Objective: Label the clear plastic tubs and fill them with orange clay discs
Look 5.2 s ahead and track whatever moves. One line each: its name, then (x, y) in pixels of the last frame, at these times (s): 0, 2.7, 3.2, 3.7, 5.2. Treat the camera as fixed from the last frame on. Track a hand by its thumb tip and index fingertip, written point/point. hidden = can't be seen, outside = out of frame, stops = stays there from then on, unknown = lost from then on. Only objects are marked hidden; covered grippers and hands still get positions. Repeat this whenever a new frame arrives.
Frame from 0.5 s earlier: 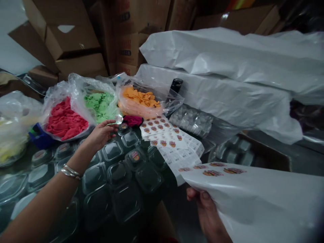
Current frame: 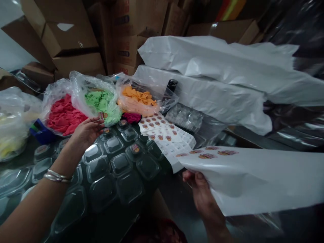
white sticker backing sheet: (253, 177) (212, 152) (214, 152) hidden (206, 141)
burger logo sticker: (103, 116) (158, 134) (155, 137) hidden hidden
burger logo sticker: (182, 155) (174, 139) (174, 140) hidden (155, 156)
burger logo sticker: (207, 156) (190, 140) (190, 142) hidden (175, 149)
burger logo sticker: (196, 152) (184, 137) (183, 138) hidden (160, 142)
burger logo sticker: (227, 153) (201, 138) (201, 139) hidden (181, 130)
burger logo sticker: (212, 148) (194, 135) (193, 136) hidden (164, 126)
left hand: (100, 125)/(99, 119) (151, 135)/(151, 136) (153, 139)/(150, 140) (175, 143)/(165, 137) (155, 165)/(157, 163)
right hand: (199, 171)/(189, 173) (183, 151)/(184, 147) (184, 152)/(184, 147) unknown

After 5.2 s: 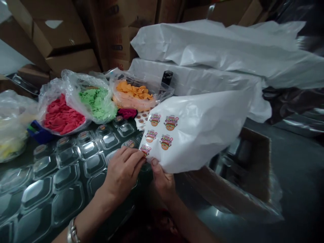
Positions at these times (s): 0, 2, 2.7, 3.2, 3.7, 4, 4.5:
white sticker backing sheet: (195, 132) (152, 146) (152, 147) (193, 138) (189, 144) (185, 144) (168, 150)
burger logo sticker: (145, 150) hidden hidden (107, 154) (116, 155) stops
burger logo sticker: (166, 142) (141, 146) (143, 146) (181, 135) (175, 137) (173, 138) (158, 150)
burger logo sticker: (151, 136) (128, 144) (130, 143) (167, 126) (162, 132) (161, 133) (142, 144)
burger logo sticker: (171, 122) (143, 133) (143, 134) (185, 123) (177, 129) (175, 130) (162, 133)
burger logo sticker: (155, 119) (131, 132) (131, 132) (172, 116) (166, 125) (164, 126) (147, 129)
left hand: (144, 158)/(146, 156) (112, 158)/(116, 160) (135, 169)/(141, 167) (103, 151)/(103, 154) (115, 150)/(113, 154) (115, 150)/(114, 154) (121, 149)/(119, 142)
right hand: (151, 159)/(148, 149) (132, 161)/(126, 162) (135, 166)/(132, 165) (164, 148)/(159, 149) (161, 149)/(157, 149) (159, 151)/(156, 149) (145, 171)/(143, 166)

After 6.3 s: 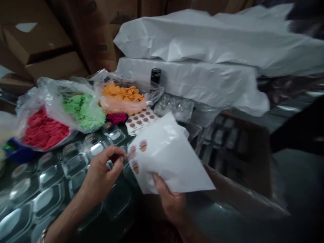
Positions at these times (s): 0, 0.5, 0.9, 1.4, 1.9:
white sticker backing sheet: (167, 157) (152, 150) (130, 149) (143, 157) (174, 147)
burger logo sticker: (127, 157) (73, 174) (121, 177) (124, 191) (72, 174)
burger logo sticker: (135, 167) (119, 164) (103, 164) (120, 159) (134, 154)
burger logo sticker: (143, 145) (128, 144) (114, 141) (131, 139) (147, 137)
burger logo sticker: (133, 150) (119, 150) (101, 148) (119, 145) (134, 141)
left hand: (120, 155)/(122, 156) (65, 182)/(67, 182) (119, 188)/(124, 185) (118, 181)/(123, 184) (69, 171)/(68, 174)
right hand: (155, 176)/(153, 166) (131, 170)/(132, 165) (125, 164)/(121, 158) (128, 172)/(122, 168) (148, 163)/(151, 154)

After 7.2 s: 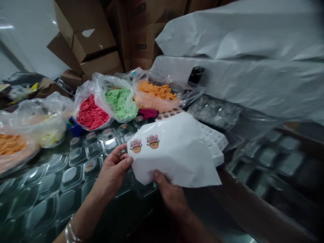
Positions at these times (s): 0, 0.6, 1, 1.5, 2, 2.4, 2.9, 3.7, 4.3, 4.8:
white sticker backing sheet: (173, 152) (150, 207) (133, 179) (151, 205) (144, 182) (142, 186) (137, 201) (124, 199) (102, 210) (121, 208)
burger logo sticker: (153, 142) (153, 195) (126, 166) (144, 188) (130, 179) (132, 183) (128, 183) (112, 191) (91, 195) (89, 186)
burger logo sticker: (136, 145) (135, 179) (106, 172) (125, 187) (117, 168) (125, 169) (117, 177) (106, 183) hidden hidden
left hand: (131, 157)/(128, 145) (123, 187)/(128, 168) (103, 188)/(102, 173) (117, 197)/(120, 187) (123, 200)/(124, 195) (129, 191)/(133, 190) (122, 194)/(126, 192) (107, 200)/(111, 200) (75, 206)/(78, 200) (80, 191)/(78, 191)
right hand: (157, 176)/(155, 163) (156, 167)/(151, 134) (181, 149)/(176, 135) (151, 195)/(146, 183) (142, 191)/(139, 187) (138, 196)/(130, 202) (141, 196)/(133, 193) (124, 203)/(122, 206) (108, 183)/(112, 170) (125, 181)/(114, 166)

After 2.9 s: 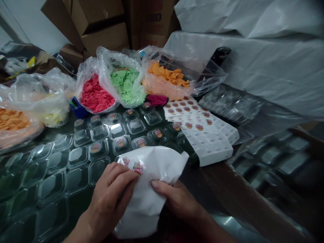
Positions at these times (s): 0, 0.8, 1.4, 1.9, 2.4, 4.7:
white sticker backing sheet: (147, 186) (133, 183) (112, 192) (131, 192) (137, 209) hidden
burger logo sticker: (138, 168) (123, 174) (103, 177) (102, 169) (126, 179) (76, 154)
burger logo sticker: (126, 161) (114, 166) hidden hidden hidden hidden
left hand: (131, 179)/(136, 177) (116, 183)/(120, 183) (83, 186)/(87, 182) (89, 173)/(88, 173) (115, 193)/(124, 191) (72, 154)/(70, 145)
right hand: (151, 182)/(140, 178) (134, 188)/(130, 188) (117, 166)/(119, 154) (134, 166)/(123, 150) (125, 184)/(125, 200) unknown

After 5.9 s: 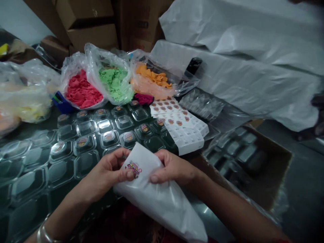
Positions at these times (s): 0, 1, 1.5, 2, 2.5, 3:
white sticker backing sheet: (159, 196) (159, 185) (135, 228) hidden hidden hidden
burger logo sticker: (133, 169) (135, 157) (85, 208) outside outside outside
left hand: (134, 172)/(133, 161) (130, 158)/(133, 161) (104, 196)/(112, 194) unknown
right hand: (153, 185)/(140, 176) (147, 173)/(150, 176) (116, 216)/(124, 211) unknown

